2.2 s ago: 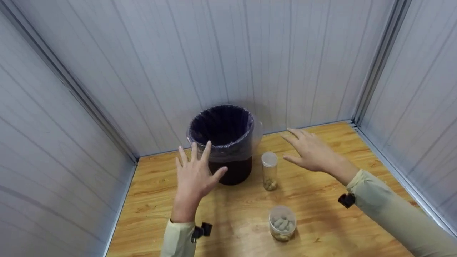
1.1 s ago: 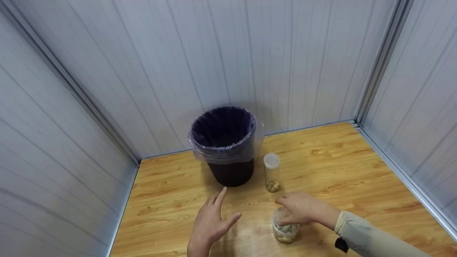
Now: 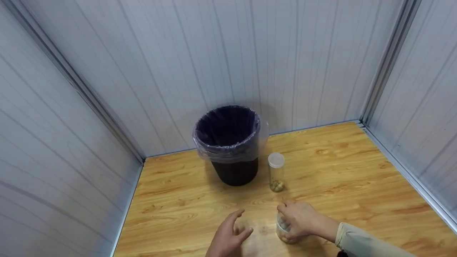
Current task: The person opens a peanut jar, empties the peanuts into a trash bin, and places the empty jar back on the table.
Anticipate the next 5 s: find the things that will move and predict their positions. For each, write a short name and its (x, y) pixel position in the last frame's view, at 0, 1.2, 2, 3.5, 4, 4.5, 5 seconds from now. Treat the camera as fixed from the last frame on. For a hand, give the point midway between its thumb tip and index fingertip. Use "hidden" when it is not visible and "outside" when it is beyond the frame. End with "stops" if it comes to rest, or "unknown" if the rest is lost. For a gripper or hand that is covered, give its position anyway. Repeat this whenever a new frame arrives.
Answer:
short wide clear plastic jar: (286, 230) (267, 214) (269, 218) (270, 221) stops
wide translucent jar lid: (286, 221) (279, 210) (282, 215) (286, 216) stops
left hand: (246, 216) (247, 214) (253, 213) (260, 222) (263, 221) (262, 220) (261, 217)
right hand: (280, 223) (269, 209) (271, 214) (279, 212) stops

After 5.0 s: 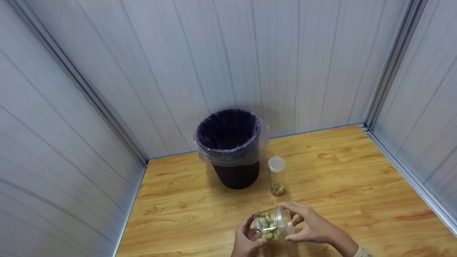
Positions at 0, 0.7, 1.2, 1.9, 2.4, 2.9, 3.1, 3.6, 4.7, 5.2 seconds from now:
wide translucent jar lid: (285, 221) (281, 214) (284, 216) (285, 220) (283, 217) (282, 215) (284, 216) (284, 218) (293, 215) (313, 194)
right hand: (278, 219) (277, 199) (276, 215) (278, 206) (281, 204) (277, 205) (277, 210) (279, 201) (286, 211) (308, 192)

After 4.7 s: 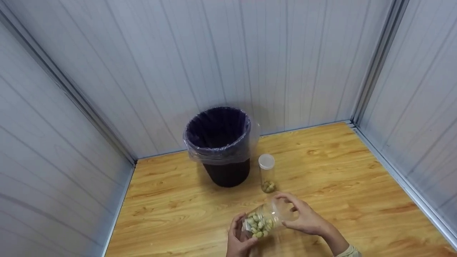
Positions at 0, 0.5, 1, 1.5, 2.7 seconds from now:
wide translucent jar lid: (283, 211) (302, 190) (318, 173) (319, 172) hidden
right hand: (276, 208) (298, 189) (314, 168) (315, 171) (248, 133)

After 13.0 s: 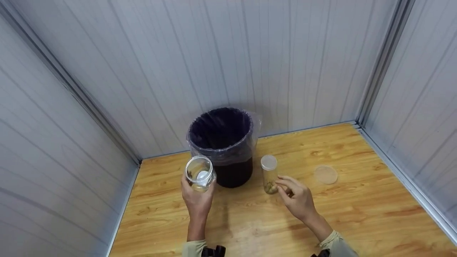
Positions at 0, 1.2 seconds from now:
short wide clear plastic jar: (200, 173) (212, 187)
left hand: (198, 174) (210, 187)
right hand: (273, 184) (279, 198)

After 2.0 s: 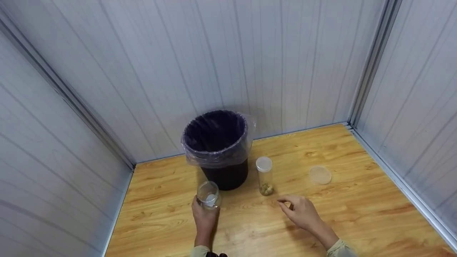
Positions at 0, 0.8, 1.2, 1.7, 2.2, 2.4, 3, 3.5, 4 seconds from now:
tall narrow clear jar with white lid: (265, 177) (265, 177) (265, 177) (266, 178) (266, 186) (265, 193) (263, 196) (261, 199) (259, 202)
left hand: (206, 200) (226, 228) (234, 236) (235, 236) (238, 235) (240, 229) (235, 207) stops
right hand: (275, 201) (268, 177) (252, 158) (257, 162) (262, 169) (264, 175) (272, 179) (272, 182) (270, 185)

